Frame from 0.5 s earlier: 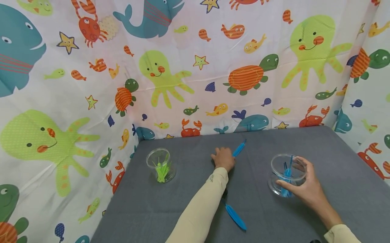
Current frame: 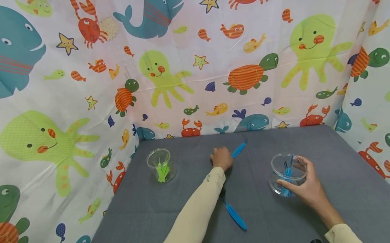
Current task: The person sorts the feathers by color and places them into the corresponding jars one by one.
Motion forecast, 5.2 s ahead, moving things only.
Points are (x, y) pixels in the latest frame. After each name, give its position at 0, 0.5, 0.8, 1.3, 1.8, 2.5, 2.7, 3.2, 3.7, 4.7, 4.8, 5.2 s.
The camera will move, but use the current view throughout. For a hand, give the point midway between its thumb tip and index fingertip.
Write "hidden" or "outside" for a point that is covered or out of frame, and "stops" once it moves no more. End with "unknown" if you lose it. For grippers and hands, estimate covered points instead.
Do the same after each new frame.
blue feather with dark quill: (239, 150) (239, 150) (239, 149) (237, 153) (232, 156) (232, 155) (235, 155) (248, 144) (264, 137) (282, 145) (283, 146) (292, 162)
left hand: (231, 155) (233, 158) (233, 159) (227, 162) (222, 162) (231, 158) (232, 157) (246, 150) (262, 145) (282, 153) (283, 155) (285, 158)

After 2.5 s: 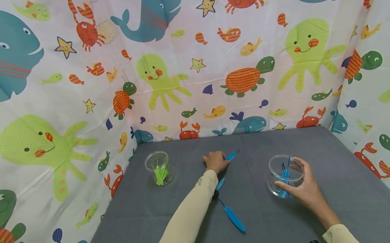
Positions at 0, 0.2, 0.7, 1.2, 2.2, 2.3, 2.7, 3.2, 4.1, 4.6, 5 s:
blue feather with dark quill: (230, 157) (233, 156) (246, 146) (262, 139) (279, 146) (281, 147) (289, 163) (291, 175) stops
left hand: (229, 160) (230, 158) (244, 151) (260, 146) (279, 155) (280, 156) (282, 159) (278, 155) (255, 153) (242, 157) (232, 168)

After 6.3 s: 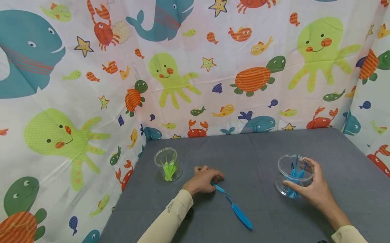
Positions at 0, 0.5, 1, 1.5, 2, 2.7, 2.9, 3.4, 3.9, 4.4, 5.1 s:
small light blue feather: (219, 188) (219, 190) (219, 186) (225, 180) (234, 173) (249, 163) (255, 157) (271, 148) (283, 149) (288, 168) hidden
left hand: (221, 182) (220, 185) (220, 186) (226, 181) (236, 174) (251, 164) (257, 158) (272, 149) (283, 150) (288, 154) (264, 150)

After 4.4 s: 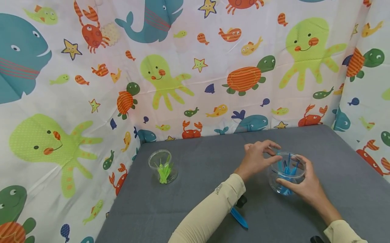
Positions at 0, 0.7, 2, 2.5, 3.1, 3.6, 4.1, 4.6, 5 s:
long blue feather with dark quill: (239, 217) (239, 217) (239, 217) (239, 217) (233, 214) (233, 212) (236, 210) (241, 210) (247, 198)
left hand: (280, 152) (257, 149) (234, 180) (227, 199) (231, 208) (234, 210) (237, 212) (238, 209) (245, 199)

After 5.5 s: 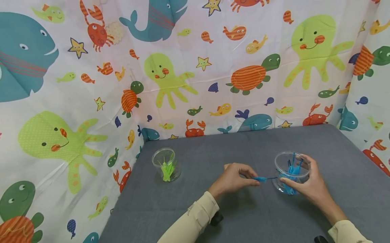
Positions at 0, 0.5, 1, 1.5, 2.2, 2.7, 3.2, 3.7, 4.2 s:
long blue feather with dark quill: (260, 179) (263, 160) (277, 150) (285, 147) (286, 168) hidden hidden hidden hidden
left hand: (259, 181) (266, 164) (279, 154) (289, 149) (290, 149) (276, 147) (264, 148) (255, 147) (246, 150)

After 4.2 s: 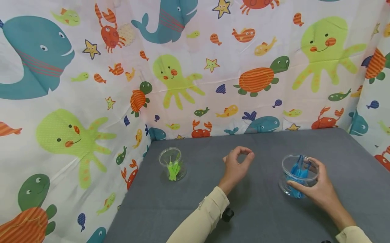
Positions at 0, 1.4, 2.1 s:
clear jar of blue feathers: (299, 176) (298, 176) (289, 175)
left hand: (253, 152) (175, 166) (173, 160)
right hand: (300, 167) (300, 168) (290, 167)

